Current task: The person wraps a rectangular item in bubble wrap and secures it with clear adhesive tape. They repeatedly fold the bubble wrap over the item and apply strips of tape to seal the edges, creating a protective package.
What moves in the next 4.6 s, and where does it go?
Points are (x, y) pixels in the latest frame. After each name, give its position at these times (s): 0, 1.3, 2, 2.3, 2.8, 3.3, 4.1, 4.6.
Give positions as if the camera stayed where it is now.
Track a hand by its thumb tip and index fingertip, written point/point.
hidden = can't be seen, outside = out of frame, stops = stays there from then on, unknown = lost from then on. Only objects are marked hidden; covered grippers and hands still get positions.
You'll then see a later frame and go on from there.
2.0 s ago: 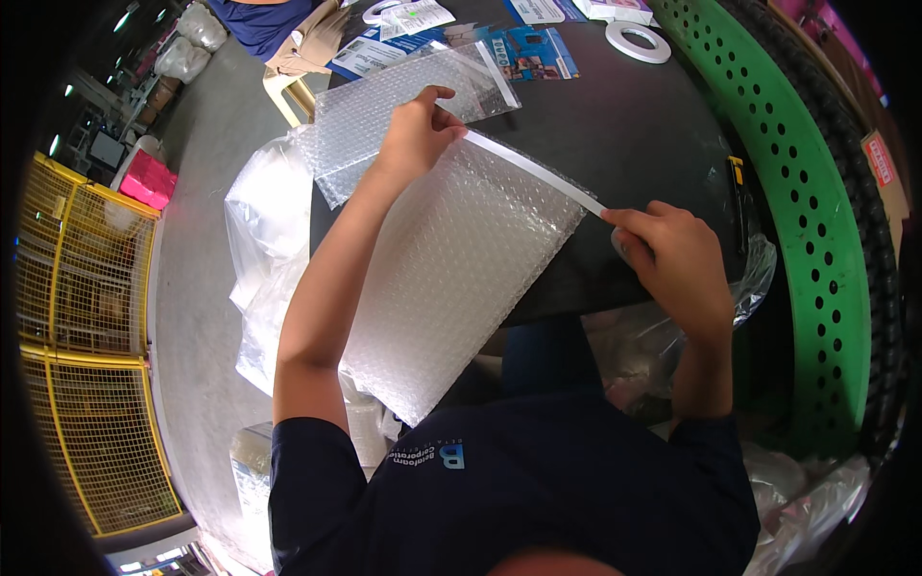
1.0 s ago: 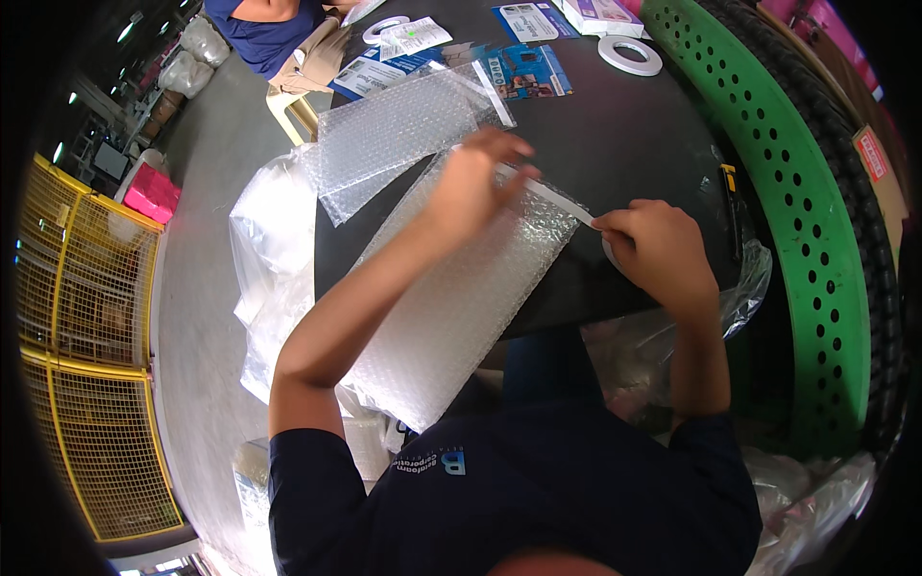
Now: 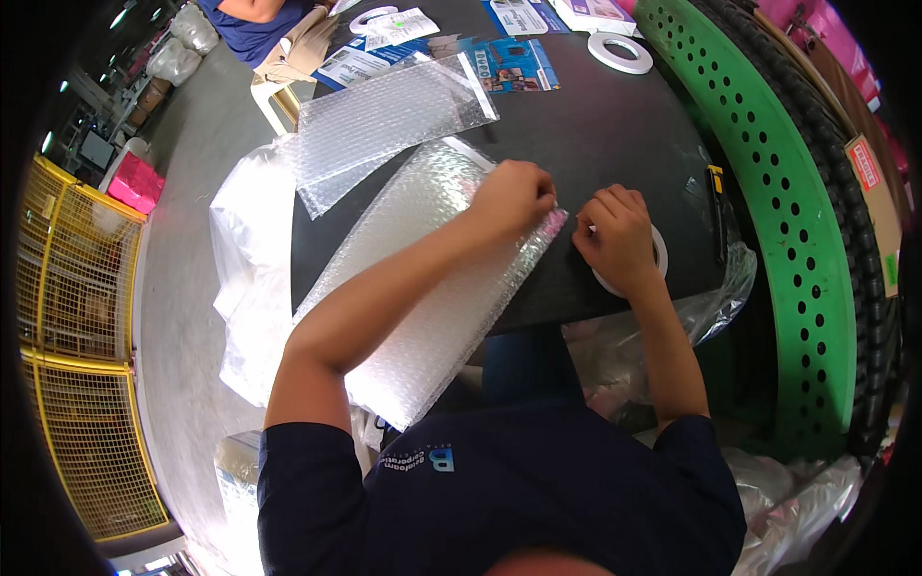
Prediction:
white tape roll: (631, 261) (630, 253) (638, 264) (644, 273) (609, 323) (583, 384) (624, 378) (625, 376)
bubble wrap pouch: (425, 274) (358, 118) (369, 132) stops
bubble wrap pouch: hidden (413, 275) (428, 283) (431, 272) (424, 295) (424, 295) (441, 289) (440, 289)
left hand: (551, 200)/(548, 199) (399, 104)/(409, 78) (426, 291)/(382, 205) (428, 267)/(403, 175) (534, 262)/(526, 268) (484, 157)/(480, 155) (484, 155)/(463, 130) (486, 159)/(466, 131)
right hand: (583, 220)/(587, 220) (601, 200)/(588, 193) (644, 217)/(630, 177) (647, 250)/(639, 226) (638, 301)/(643, 278) (584, 371)/(577, 332) (610, 363)/(595, 328) (612, 360)/(599, 327)

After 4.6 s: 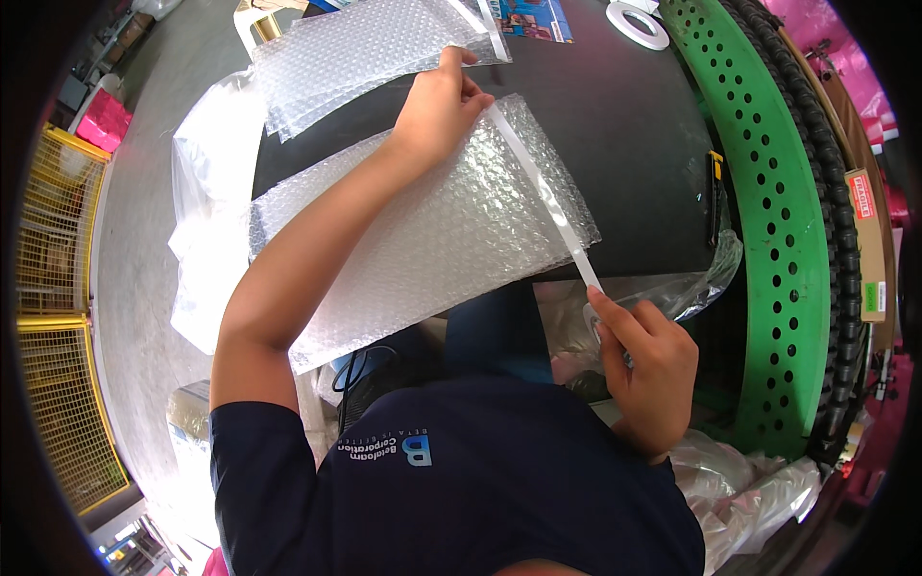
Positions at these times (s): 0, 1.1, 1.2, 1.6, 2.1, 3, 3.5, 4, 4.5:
white tape roll: (619, 347) (627, 328) (647, 297) (637, 225) (642, 223) (632, 221) (631, 219) (629, 215) (626, 214)
bubble wrap pouch: (422, 230) (410, 225) (408, 223) (408, 226) (408, 224) (403, 213) hidden (355, 46) (355, 46)
left hand: (487, 98)/(470, 66) (557, 259)/(570, 240) (553, 231)/(563, 216) (558, 185)/(554, 178) (551, 179)/(553, 176) (499, 269)/(493, 181) unknown
right hand: (607, 328)/(598, 291) (624, 307)/(616, 275) (642, 266)/(634, 236) (592, 187)/(586, 168) (567, 195)/(574, 194) (612, 159)/(617, 162) (605, 158)/(607, 163) (602, 156)/(603, 161) (644, 172)/(605, 132)

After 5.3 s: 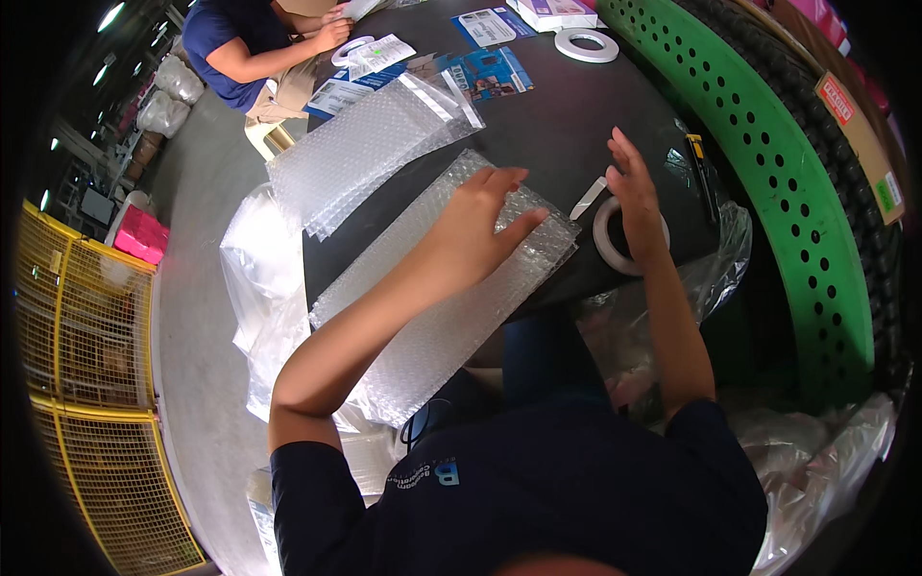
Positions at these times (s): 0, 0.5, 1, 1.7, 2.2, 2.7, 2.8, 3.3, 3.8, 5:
white tape roll: (630, 233) (652, 242) (639, 291) (691, 310) (672, 225) (703, 277) (688, 301) (661, 313) (659, 306) (654, 272)
left hand: (544, 217)/(521, 173) (589, 168)/(587, 163) (500, 151)/(505, 152) (483, 155)/(491, 148) (466, 145)/(472, 134) (469, 142)/(472, 138) (476, 136)/(481, 132) (471, 149)/(456, 116) (460, 164)/(451, 117) (448, 155)/(437, 118)
right hand: (609, 176)/(615, 132) (668, 225)/(672, 202) (639, 291)/(643, 260) (697, 297)/(695, 280) (656, 254)/(662, 244) (689, 267)/(698, 266) (686, 300)/(697, 289) (653, 307)/(654, 284) (648, 298)/(648, 280) (641, 259)/(640, 245)

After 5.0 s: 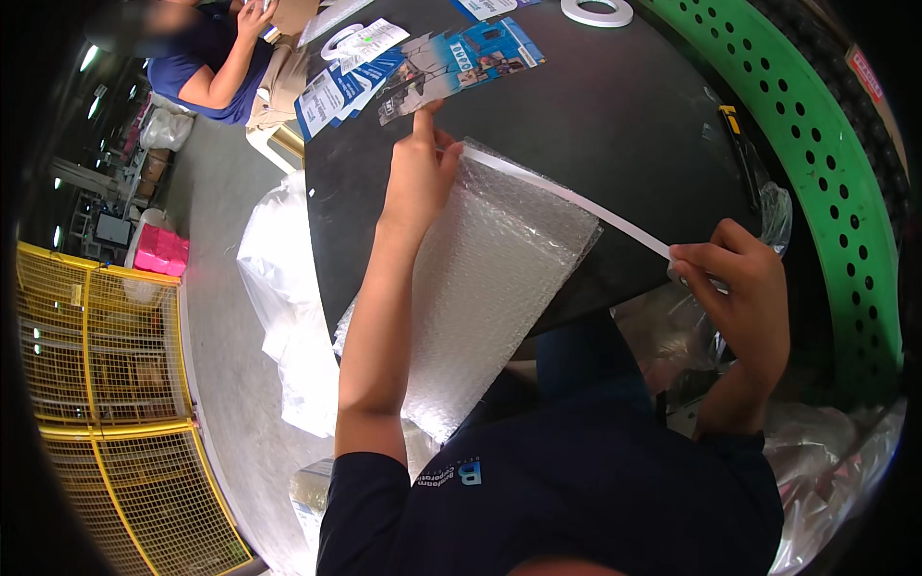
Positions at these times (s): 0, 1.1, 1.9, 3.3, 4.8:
white tape roll: (696, 275) (694, 279) (688, 293) (626, 152) (626, 152)
bubble wrap pouch: (468, 281) (467, 282) (463, 283) (442, 278) (436, 278)
left hand: (459, 146)/(442, 106) (466, 155)/(445, 111) (546, 186)/(487, 186) (523, 187)/(522, 178) (511, 288)/(461, 225)
right hand: (683, 266)/(682, 249) (677, 272)/(676, 260) (675, 287)/(677, 281) (540, 179)/(541, 176) (545, 157)/(528, 145)

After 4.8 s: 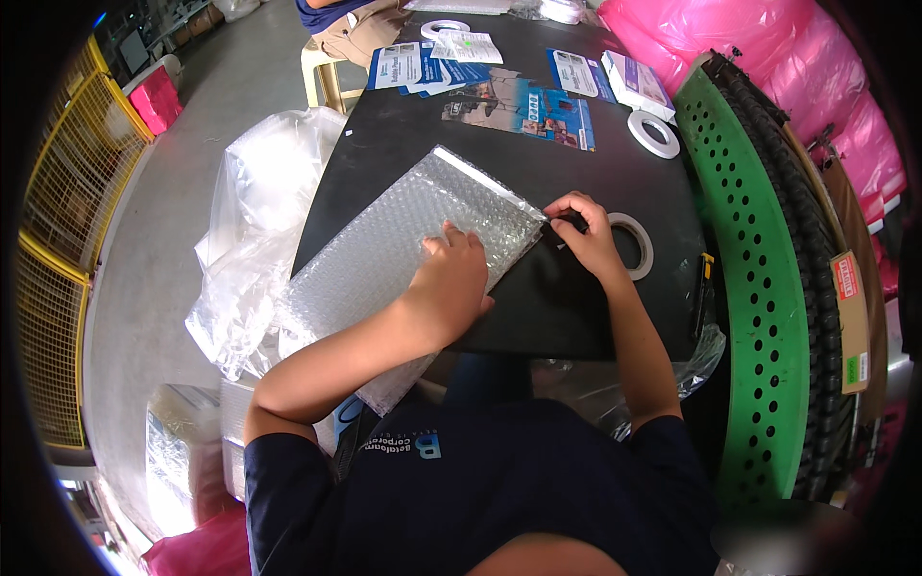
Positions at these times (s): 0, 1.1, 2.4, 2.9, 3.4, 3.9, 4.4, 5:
bubble wrap pouch: (408, 269) (408, 257) (424, 261) (424, 260) (418, 261) (422, 259) (429, 79) (429, 135)
left hand: (478, 308)/(467, 235) (483, 305)/(471, 239) (491, 305)/(482, 241) (491, 306)/(482, 241) (490, 307)/(482, 241) (490, 294)/(482, 239) (453, 95)/(459, 72) (473, 282)/(439, 196)
right hand: (556, 222)/(549, 206) (546, 234)/(549, 199) (587, 242)/(566, 226) (578, 239)/(568, 230) (559, 251)/(562, 240) (573, 231)/(562, 227) (589, 194)/(588, 197) (628, 230)/(630, 218)

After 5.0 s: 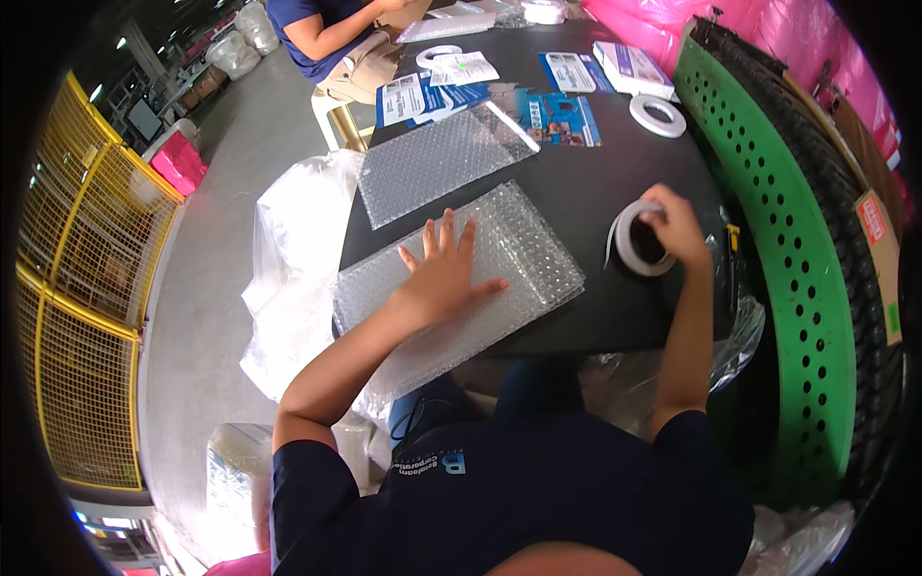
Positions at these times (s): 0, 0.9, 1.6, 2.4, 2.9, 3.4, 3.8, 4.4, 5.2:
white tape roll: (645, 238) (725, 323) (600, 351) (562, 362) (580, 356) (578, 357) (579, 355) (580, 355) (585, 367)
bubble wrap pouch: (449, 292) (377, 294) (422, 328) stops
stack of bubble wrap pouches: (458, 302) (611, 220) stops
left hand: (503, 293)/(458, 217) (380, 259)/(350, 242) (442, 265)/(423, 233) (442, 224)/(427, 213) (442, 223)/(425, 211) (443, 223)/(425, 211) (443, 222)/(426, 210) (446, 223)/(441, 221) (527, 304)/(452, 228)
right hand: (647, 216)/(646, 204) (753, 324)/(763, 308) (631, 358)/(652, 332) (560, 357)/(556, 336) (576, 352)/(571, 338) (571, 352)/(567, 338) (574, 348)/(571, 336) stops

